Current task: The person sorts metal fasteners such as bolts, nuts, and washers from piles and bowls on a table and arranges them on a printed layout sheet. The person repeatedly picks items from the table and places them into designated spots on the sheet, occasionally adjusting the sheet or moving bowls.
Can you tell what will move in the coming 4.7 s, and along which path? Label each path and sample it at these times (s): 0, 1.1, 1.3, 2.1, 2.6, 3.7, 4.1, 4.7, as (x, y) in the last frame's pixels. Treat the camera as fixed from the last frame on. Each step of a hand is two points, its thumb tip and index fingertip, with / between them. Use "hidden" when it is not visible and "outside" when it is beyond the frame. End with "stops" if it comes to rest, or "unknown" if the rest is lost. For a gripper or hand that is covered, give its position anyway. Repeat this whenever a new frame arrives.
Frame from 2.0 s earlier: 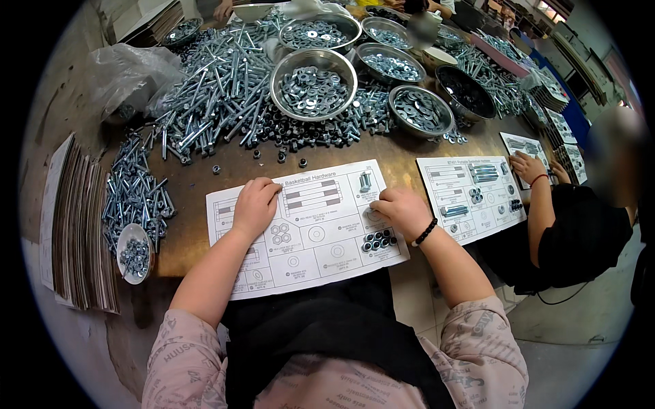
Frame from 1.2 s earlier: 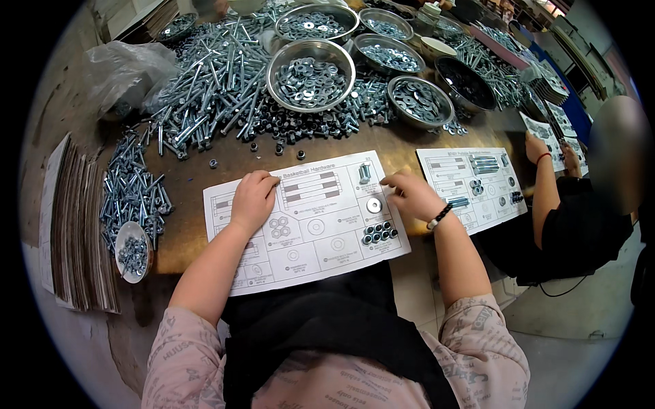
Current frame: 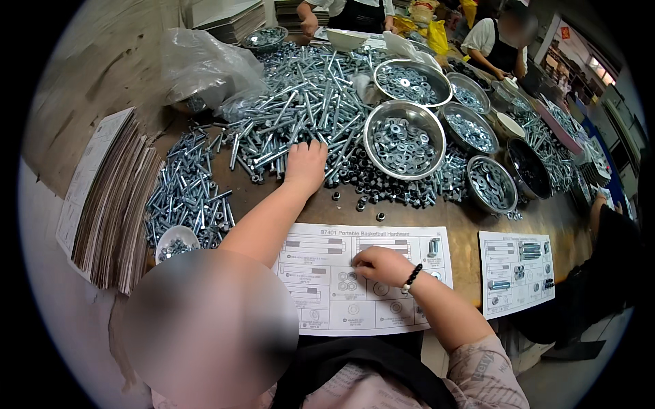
bunch of long silver bolts: hidden (302, 154) (295, 161) (311, 177) (301, 162) (288, 161) (361, 228) (375, 258)
long silver bolt: hidden hidden hidden (374, 196) (394, 221) (477, 184) (450, 219) (399, 240)
left hand: (317, 163)/(321, 148) (292, 169)/(293, 146) (290, 176)/(289, 151) (311, 190)/(301, 186) (298, 177)/(292, 171) (292, 171)/(294, 172) (342, 234)/(349, 225) (355, 271)/(363, 242)
right hand: (357, 269)/(356, 264) (352, 266)/(353, 262) (335, 244)/(334, 238) (354, 204)/(345, 202) (377, 232)/(370, 229) (468, 182)/(455, 172) (446, 222)/(434, 220) (412, 251)/(404, 240)

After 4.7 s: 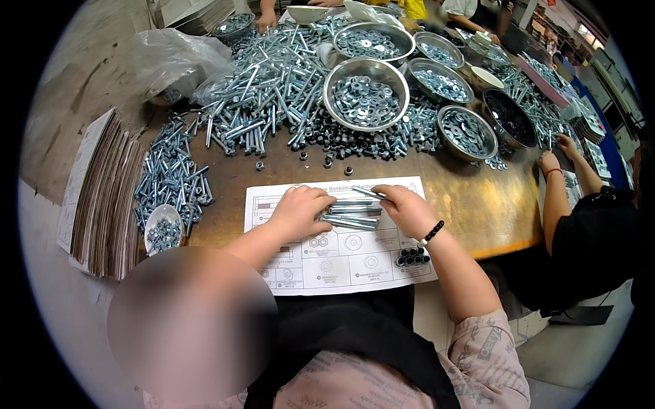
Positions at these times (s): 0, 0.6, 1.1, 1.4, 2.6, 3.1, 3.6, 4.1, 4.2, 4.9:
bunch of long silver bolts: (350, 215) (347, 213) (359, 206) (360, 205) (360, 205) (351, 206) (346, 204) stops
long silver bolt: (370, 193) (351, 199) (362, 197) (362, 196) (362, 197) (352, 197) stops
pair of medium silver bolts: hidden hidden hidden hidden hidden hidden hidden (205, 170) (207, 172) (229, 183)
left hand: (328, 228)/(333, 199) (334, 228)/(337, 193) (351, 223)/(347, 194) (349, 220)/(342, 187) (351, 221)/(348, 194) (313, 178)/(319, 170) (296, 194)/(294, 175) (200, 177)/(196, 173) (201, 175)/(198, 172) (224, 195)/(218, 195)
right hand: (383, 202)/(375, 192) (367, 206)/(356, 196) (404, 174)/(383, 171) (395, 175)/(383, 170) (406, 171)/(384, 169) (402, 170)/(382, 170) (390, 176)/(383, 168) (352, 201)/(344, 191) (347, 208)/(339, 198) (335, 218)/(328, 210)

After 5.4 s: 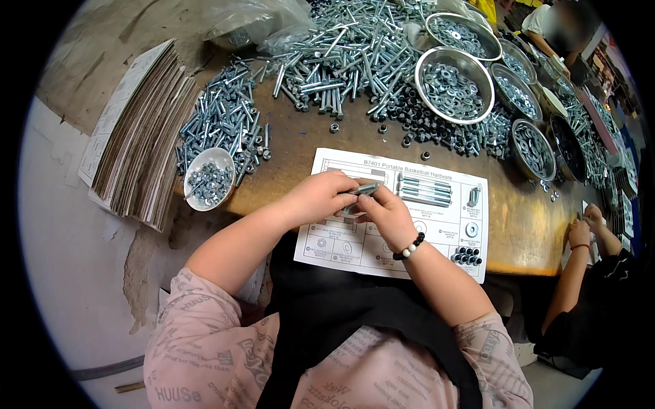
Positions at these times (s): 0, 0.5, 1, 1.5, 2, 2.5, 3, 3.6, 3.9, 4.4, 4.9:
pair of medium silver bolts: (363, 190) (333, 216) stops
small silver nut: hidden hidden hidden hidden (222, 169) (322, 242) stops
pair of silver hex nuts: hidden hidden hidden hidden hidden hidden hidden hidden hidden (305, 151) (287, 161)
left hand: (353, 201)/(354, 197) (322, 214)/(326, 203) (322, 228)/(324, 213) (235, 170)/(231, 166) (228, 171)/(222, 166) (318, 247)/(319, 237) (280, 180)/(257, 158) (278, 193)/(282, 177) (276, 188)/(266, 168) (290, 177)/(284, 159) (284, 174)/(278, 161)
right hand: (361, 197)/(355, 187) (345, 230)/(351, 222) (359, 233)/(360, 219) (385, 238)/(385, 218) (389, 238)/(388, 220) (392, 239)/(390, 222) (387, 238)/(386, 223) (349, 212)/(346, 200) (311, 172)/(310, 159) (308, 156)/(305, 144) (292, 165)/(289, 156)

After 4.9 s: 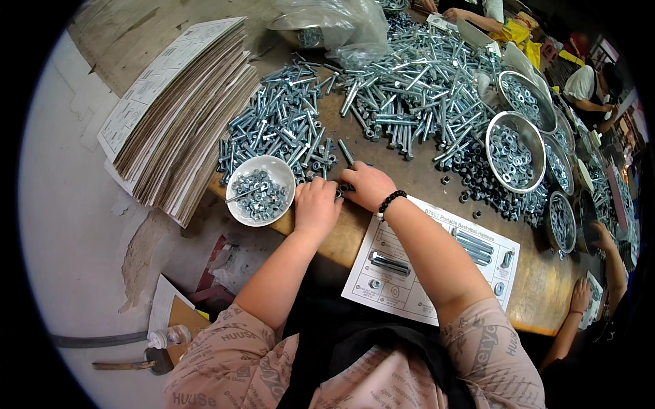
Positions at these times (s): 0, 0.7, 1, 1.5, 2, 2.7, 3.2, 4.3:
pair of silver hex nuts: (346, 188) (359, 183) (441, 210) (437, 271) stops
pair of silver hex nuts: (337, 193) (341, 195) (337, 194) (427, 240) (438, 261) stops
left hand: (339, 200)/(335, 186) (339, 202)/(337, 186) (335, 198)/(332, 188) (419, 244)/(424, 231) (427, 277)/(437, 254) (381, 224)/(385, 209) (363, 224)/(367, 212) (369, 227)/(375, 219)
right hand: (348, 193)/(347, 182) (357, 189)/(358, 175) (429, 218)/(430, 202) (436, 278)/(440, 267) (436, 276)/(443, 262) (535, 254)/(537, 249) (529, 191)/(530, 184) (506, 132)/(504, 131)

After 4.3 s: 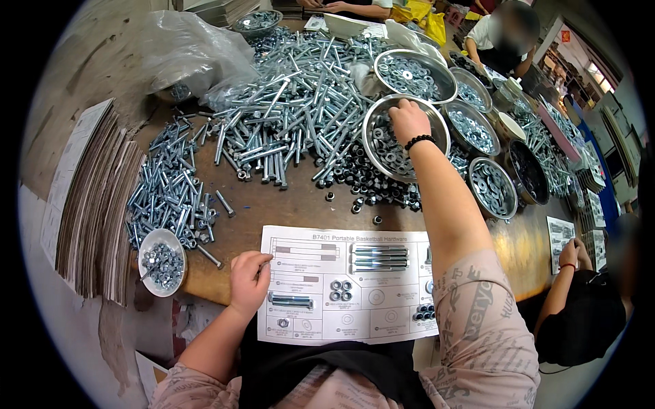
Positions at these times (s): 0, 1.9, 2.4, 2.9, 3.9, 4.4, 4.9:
printed hardware layout sheet: (356, 286) (356, 286) (356, 286) (356, 286) (352, 273) (353, 279) (354, 279)
small stack of silver washers: hidden (324, 260) (346, 296) (366, 322) (390, 315) (532, 299) (532, 299)
left hand: (266, 267)/(268, 259) (311, 264)/(312, 246) (345, 307)/(353, 284) (365, 332)/(380, 315) (383, 317)/(394, 304) (261, 285)/(258, 267) (247, 272)/(254, 260)
right hand: (395, 117)/(393, 117) (339, 257)/(335, 237) (347, 293)/(341, 285) (376, 319)/(359, 314) (453, 290)/(449, 284) (447, 321)/(450, 306) (455, 316)/(451, 304)

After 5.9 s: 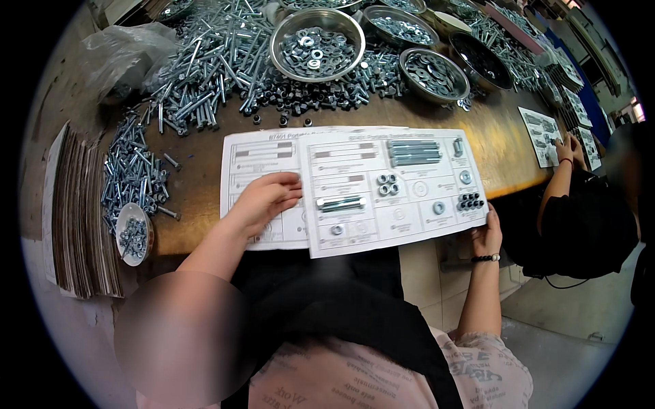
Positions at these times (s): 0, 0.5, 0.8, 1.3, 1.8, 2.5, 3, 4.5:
printed hardware layout sheet: (401, 189) (466, 184) (473, 182) (486, 173) (484, 165) stops
printed hardware layout sheet: (268, 164) (268, 164) (268, 164) (322, 181) (303, 184) (309, 186) stops
short silver bolts: hidden hidden hidden hidden hidden hidden (366, 109) (370, 137)
left hand: (287, 191)/(297, 178) (401, 189)/(405, 174) (413, 220)/(418, 186) (340, 242)/(366, 233) (335, 241)/(348, 214) (304, 209)/(305, 181) (304, 207)/(304, 181) (304, 201)/(305, 181)
right hand: (491, 210)/(485, 201) (499, 211)/(493, 202) (501, 203)/(494, 192) (513, 201)/(506, 194) (440, 126)/(442, 117) (366, 113)/(375, 104) (364, 113)/(359, 103) (370, 151)/(364, 133)

